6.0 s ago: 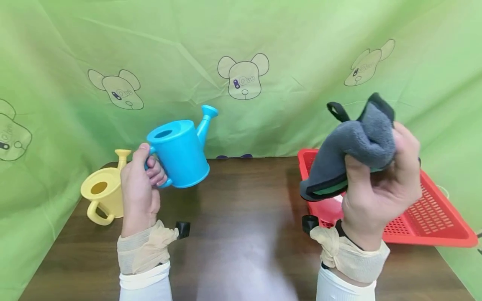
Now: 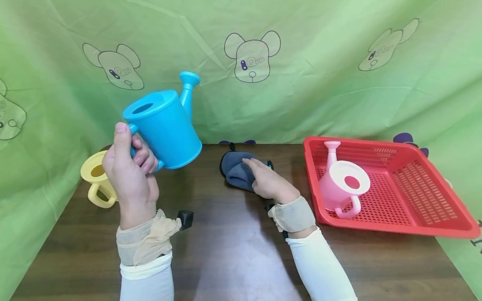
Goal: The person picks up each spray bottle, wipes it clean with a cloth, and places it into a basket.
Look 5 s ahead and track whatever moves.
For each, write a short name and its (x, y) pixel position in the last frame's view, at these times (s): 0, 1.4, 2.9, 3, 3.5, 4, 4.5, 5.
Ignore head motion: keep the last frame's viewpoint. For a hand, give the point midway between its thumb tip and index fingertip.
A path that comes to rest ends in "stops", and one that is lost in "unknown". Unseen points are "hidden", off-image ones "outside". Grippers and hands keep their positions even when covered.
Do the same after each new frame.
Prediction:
blue watering can: (164, 130) (166, 131) (193, 135) (193, 135) (202, 137) (202, 137) (204, 138) (213, 139)
gray and green cloth: (240, 171) (247, 171) (263, 154) (264, 153) (257, 159) (263, 151) stops
left hand: (134, 136) (134, 137) (165, 141) (167, 141) (178, 145) (179, 144) (181, 145) (194, 149)
right hand: (253, 172) (249, 174) (268, 139) (267, 136) (272, 139) (266, 135) (274, 143) (265, 137)

